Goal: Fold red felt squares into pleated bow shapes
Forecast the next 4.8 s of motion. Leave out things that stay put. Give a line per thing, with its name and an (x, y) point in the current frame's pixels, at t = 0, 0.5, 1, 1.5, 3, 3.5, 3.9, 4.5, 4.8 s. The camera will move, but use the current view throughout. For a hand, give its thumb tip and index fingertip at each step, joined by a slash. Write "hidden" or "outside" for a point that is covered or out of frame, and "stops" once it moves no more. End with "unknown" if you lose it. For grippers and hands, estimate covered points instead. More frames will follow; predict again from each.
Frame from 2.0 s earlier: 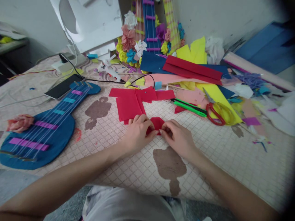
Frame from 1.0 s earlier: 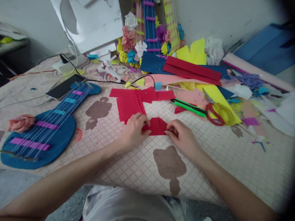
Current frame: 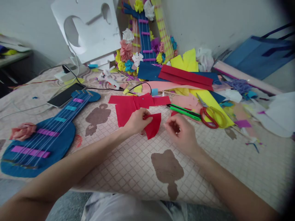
left hand: (151, 119)/(150, 119) (149, 131)/(146, 118) (147, 132)/(148, 135) (146, 133)/(148, 135) (147, 130)/(146, 133) (147, 130)/(146, 133) (145, 130)/(151, 131) (145, 130)/(149, 130) (145, 129)/(154, 124)
right hand: (165, 126)/(167, 125) (163, 134)/(159, 135) (165, 136)/(160, 132) (164, 135)/(162, 136) (161, 132)/(163, 135) (161, 133)/(163, 135) (163, 132)/(160, 133) (163, 133)/(162, 129) (162, 134)/(158, 128)

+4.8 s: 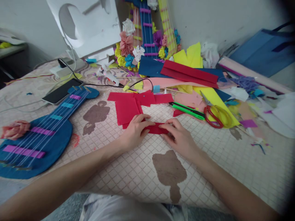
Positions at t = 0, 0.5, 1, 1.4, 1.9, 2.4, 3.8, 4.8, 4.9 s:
red felt piece: (156, 128) (154, 128) (155, 126) (156, 125) (156, 125) (155, 122) (155, 126) (160, 124) (160, 124)
left hand: (147, 129)/(156, 123) (153, 133)/(155, 124) (151, 129)/(153, 123) (150, 123)/(149, 125) (147, 122)/(148, 120) (153, 125)/(153, 119) (159, 130)/(157, 124) (156, 123)/(155, 124) (156, 123)/(156, 123)
right hand: (164, 134)/(160, 128) (166, 133)/(160, 131) (166, 130)/(163, 130) (163, 125)/(165, 128) (164, 125)/(166, 125) (166, 124)/(168, 125) (163, 127)/(163, 130) (167, 125)/(168, 127) (168, 124)/(168, 127)

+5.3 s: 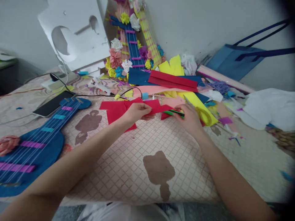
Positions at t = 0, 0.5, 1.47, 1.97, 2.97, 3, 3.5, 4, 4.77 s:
red felt piece: (160, 109) (172, 108) (167, 114) stops
left hand: (152, 110)/(152, 112) (165, 111)/(169, 113) (163, 112)/(165, 112) (165, 116)/(167, 116) (166, 119)/(168, 114) (167, 119)/(168, 113) (166, 117)/(168, 115) (167, 121)/(168, 119) (116, 124)/(120, 124)
right hand: (174, 114)/(173, 111) (181, 114)/(179, 109) (174, 116)/(174, 111) unknown

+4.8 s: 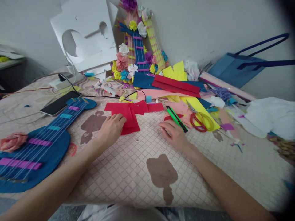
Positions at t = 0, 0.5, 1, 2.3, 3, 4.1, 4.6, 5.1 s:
red felt square: (135, 122) (139, 122) (143, 129) (142, 129) (146, 133) stops
red felt square: (123, 118) (127, 121) (128, 124) (124, 121) stops
left hand: (120, 125)/(124, 125) (132, 128)/(133, 128) (135, 137)/(143, 129) (128, 129)/(131, 118) (139, 142)/(141, 143) (143, 141)/(146, 136) (141, 139)/(146, 134) (142, 139)/(146, 131)
right hand: (163, 130)/(157, 126) (213, 111)/(222, 103) unknown

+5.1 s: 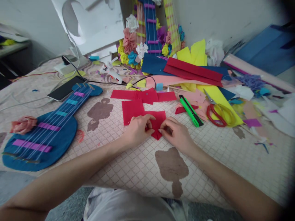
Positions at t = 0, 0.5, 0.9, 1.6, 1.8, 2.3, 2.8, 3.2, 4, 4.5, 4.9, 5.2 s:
left hand: (151, 130)/(155, 122) (150, 130)/(155, 122) (150, 130)/(154, 124) (150, 129)/(155, 130) (151, 129)/(156, 131) (151, 129)/(156, 130) (151, 129)/(156, 130) (150, 129)/(153, 127) (152, 128)/(153, 128) (156, 140)/(153, 129) (157, 140)/(153, 126) (152, 131)/(152, 128)

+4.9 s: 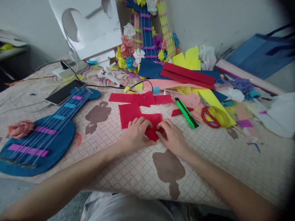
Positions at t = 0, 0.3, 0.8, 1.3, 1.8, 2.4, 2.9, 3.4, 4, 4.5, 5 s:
left hand: (154, 142)/(150, 129) (149, 133)/(149, 130) (148, 131)/(148, 132) (149, 131)/(150, 131) (150, 136)/(150, 132) (151, 138)/(150, 131) (154, 134)/(157, 135) (152, 134)/(155, 134) (147, 131)/(147, 129) (142, 130)/(145, 129) (142, 125)/(141, 124)
right hand: (159, 131)/(158, 131) (159, 132)/(158, 131) (159, 132)/(160, 133) (159, 132)/(158, 132) (159, 136)/(158, 132) (155, 137)/(157, 132) (155, 137)/(158, 131) (167, 126)/(166, 126) (163, 127)/(162, 128) (155, 139)/(155, 139) (163, 127)/(162, 128)

